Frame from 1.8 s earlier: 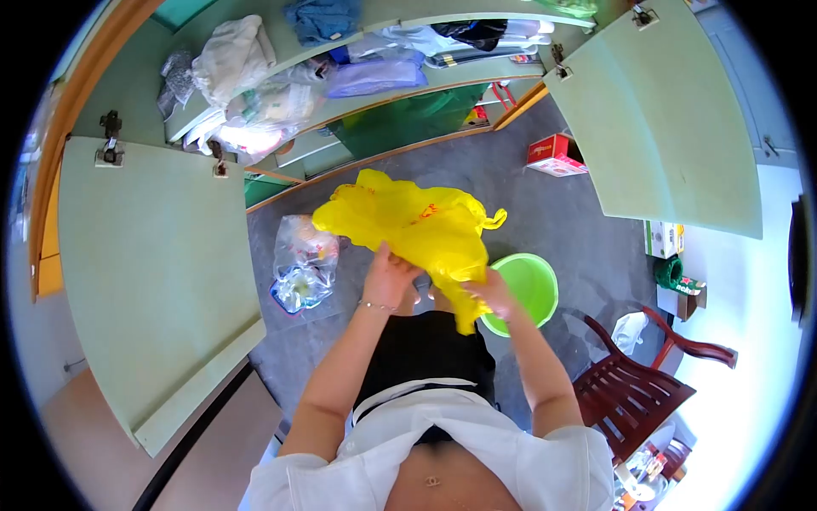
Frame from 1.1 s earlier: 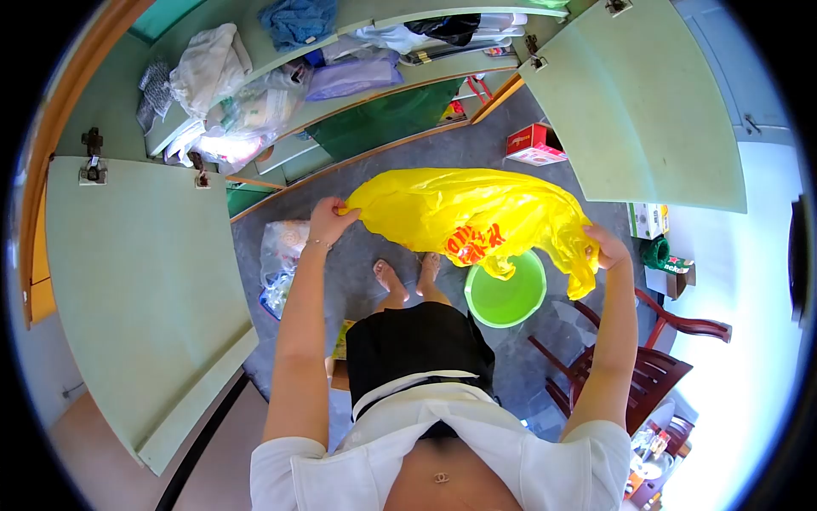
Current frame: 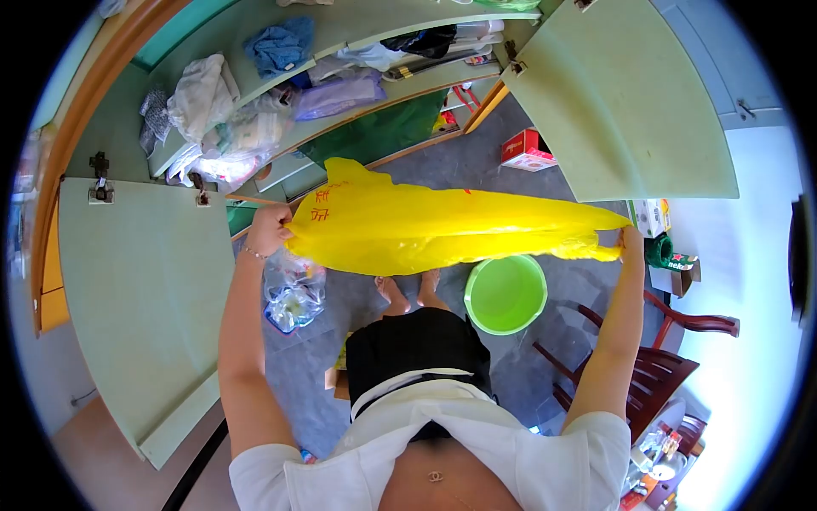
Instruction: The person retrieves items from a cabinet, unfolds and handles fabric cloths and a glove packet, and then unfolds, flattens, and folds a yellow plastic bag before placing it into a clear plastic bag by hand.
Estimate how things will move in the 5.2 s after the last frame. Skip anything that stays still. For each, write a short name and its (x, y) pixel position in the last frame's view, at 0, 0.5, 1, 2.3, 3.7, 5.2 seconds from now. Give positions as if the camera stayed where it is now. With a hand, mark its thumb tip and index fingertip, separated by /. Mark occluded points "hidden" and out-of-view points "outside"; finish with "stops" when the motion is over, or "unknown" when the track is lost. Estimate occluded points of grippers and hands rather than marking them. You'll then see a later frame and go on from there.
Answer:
yellow plastic bag: (428, 229) (432, 225) (432, 269) (453, 229) (448, 206) (562, 243)
left hand: (294, 225)/(286, 222) (273, 219)/(276, 217) (308, 274)/(310, 260) (356, 221)/(355, 214) (318, 245)/(318, 235) (404, 252)/(383, 225)
right hand: (620, 225)/(617, 222) (638, 236)/(641, 222) (602, 291)/(602, 289) (566, 210)/(594, 196) (636, 160)/(622, 151) (755, 247)/(746, 244)

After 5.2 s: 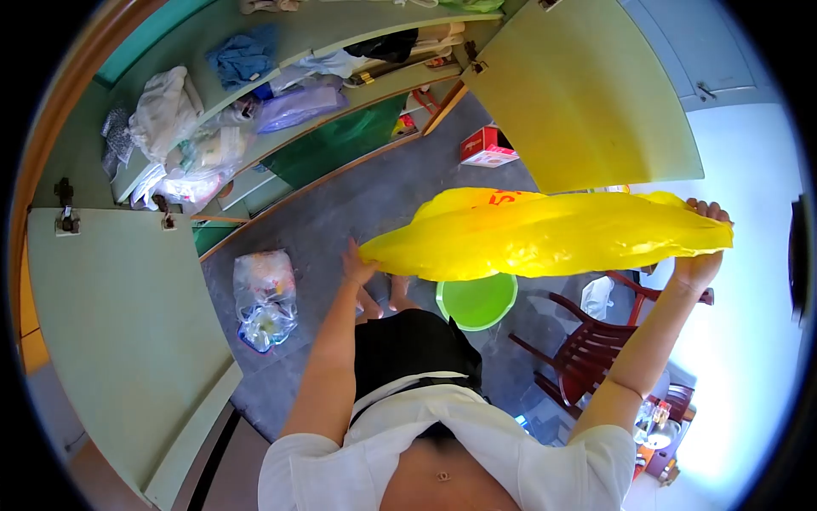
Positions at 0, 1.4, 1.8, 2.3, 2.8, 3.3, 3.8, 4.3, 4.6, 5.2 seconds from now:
yellow plastic bag: (536, 236) (482, 203) (407, 165) (396, 155) (377, 157) (347, 227) (393, 353) (398, 356) (412, 346) (405, 336)
left hand: (375, 259)/(352, 234) (453, 197)/(442, 169) (340, 125)/(332, 109) (329, 169)/(316, 156) (380, 222)/(351, 198) (254, 279)/(252, 249) (355, 439)/(370, 429) (366, 375)/(388, 351) (373, 330)/(363, 320) (386, 385)/(397, 362)
right hand: (726, 223)/(716, 221) (502, 160)/(504, 137) (537, 199)/(539, 181) (477, 152)/(459, 162) (423, 146)/(394, 148) (482, 104)/(439, 97) (418, 321)/(406, 314) (500, 370)/(454, 398) (518, 380)/(475, 398) (459, 288)/(439, 273)

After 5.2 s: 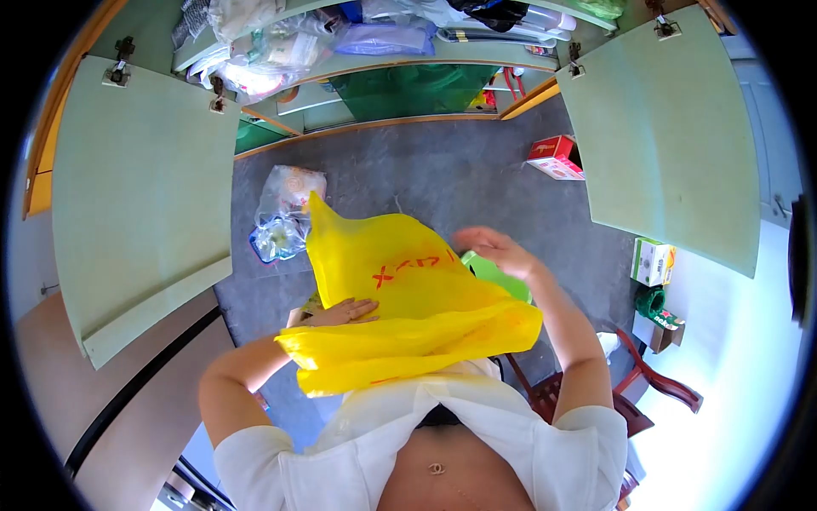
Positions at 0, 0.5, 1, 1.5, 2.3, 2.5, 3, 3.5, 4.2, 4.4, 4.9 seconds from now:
yellow plastic bag: (398, 296) (388, 297) (390, 161) (396, 143) (370, 246) (371, 312) (355, 159) (320, 119) (384, 181) (389, 219) (394, 196)
left hand: (358, 336)/(379, 318) (342, 368)/(352, 332) (321, 223)/(323, 223) (320, 124)/(281, 84) (343, 331)/(365, 310) (362, 384)/(368, 366) (224, 179)/(239, 130) (257, 177)/(250, 156) (265, 212)/(278, 139) (273, 241)/(319, 167) (290, 204)/(283, 189)
right hand: (471, 270)/(458, 247) (454, 263)/(440, 239) (461, 214)/(459, 211) (496, 149)/(510, 115) (493, 334)/(460, 279) (376, 312)/(357, 278) (522, 188)/(475, 177) (463, 166)/(433, 153) (477, 214)/(468, 167) (480, 243)/(468, 179) (499, 238)/(505, 183)

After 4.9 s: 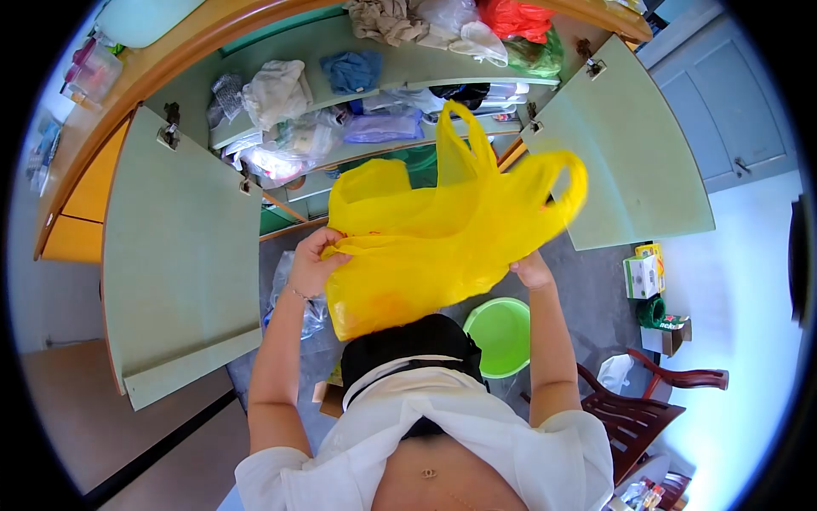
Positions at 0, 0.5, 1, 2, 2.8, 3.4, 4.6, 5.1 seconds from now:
yellow plastic bag: (428, 243) (409, 295) (405, 322) (416, 344) (451, 346) (444, 337) (440, 354) (413, 350)
left hand: (348, 257)/(342, 245) (326, 315)/(319, 306) (312, 317)/(337, 298) (356, 293)/(359, 267) (415, 374)/(445, 346) (438, 351)/(434, 352) (380, 369)/(403, 346) (366, 349)/(388, 344)
right hand: (506, 260)/(501, 224) (494, 274)/(480, 277) (499, 322)/(486, 304) (479, 333)/(469, 339) (490, 348)/(483, 353) (477, 361)/(472, 337) (469, 342)/(459, 345) (470, 362)/(462, 343)

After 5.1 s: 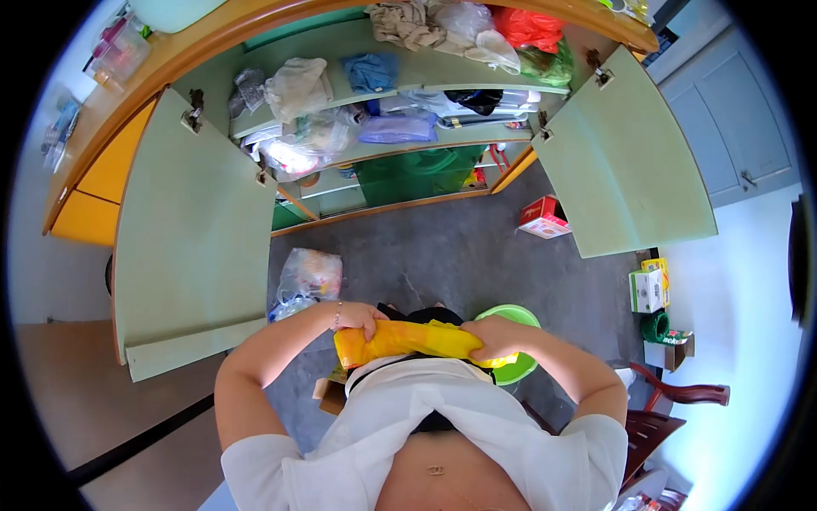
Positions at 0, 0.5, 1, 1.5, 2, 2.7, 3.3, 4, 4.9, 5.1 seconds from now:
yellow plastic bag: (419, 341) (405, 296) (345, 279) (354, 216) (366, 202) (312, 197) (325, 236) (327, 237) (325, 284) (317, 274)
clear plastic bag holding folded bags: (311, 273) (311, 273) (311, 273) (311, 273) (311, 273) (311, 273) (311, 273) (311, 272) (305, 257) (296, 247)
left hand: (371, 339)/(394, 335) (387, 314)/(400, 269) (333, 258)/(340, 242) (320, 225)/(345, 212) (371, 237)/(363, 223) (305, 210)/(334, 190) (322, 246)/(336, 234) (316, 290)/(299, 296) (295, 257)/(297, 252) (302, 252)/(303, 245)
right hand: (474, 355)/(467, 337) (451, 285)/(426, 273) (384, 265)/(374, 251) (376, 217)/(373, 209) (385, 195)/(384, 178) (334, 222)/(332, 182) (335, 250)/(338, 213) (345, 238)/(345, 235) (328, 276)/(321, 278) (321, 264)/(313, 264)

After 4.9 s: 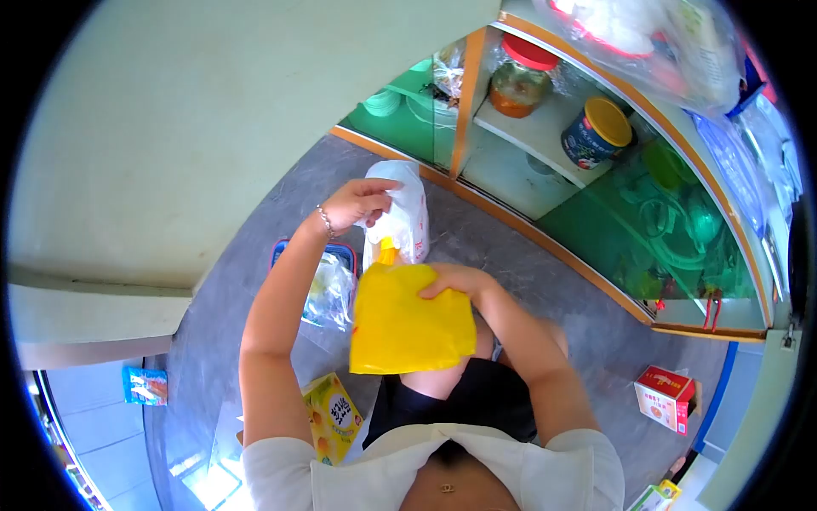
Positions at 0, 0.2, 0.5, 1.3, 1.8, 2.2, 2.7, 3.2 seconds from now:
yellow plastic bag: (408, 319) (409, 279) (452, 228) (390, 189) (414, 248) (409, 247) (373, 199) (382, 220)
clear plastic bag holding folded bags: (398, 215) (400, 186) (406, 210) (412, 227) (442, 260) (447, 244) (386, 222) (400, 234)
left hand: (389, 201)/(400, 194) (413, 203)/(422, 192) (413, 192)/(424, 178) (479, 237)/(482, 209) (440, 204)/(441, 186) (434, 201)/(435, 182) (377, 233)/(373, 216) (360, 208)/(367, 190)
right hand: (421, 295)/(401, 281) (427, 258)/(409, 242) (471, 221)/(449, 213) (406, 188)/(406, 171) (395, 257)/(385, 248) (397, 262)/(391, 241) (382, 254)/(372, 247) (474, 248)/(486, 234)

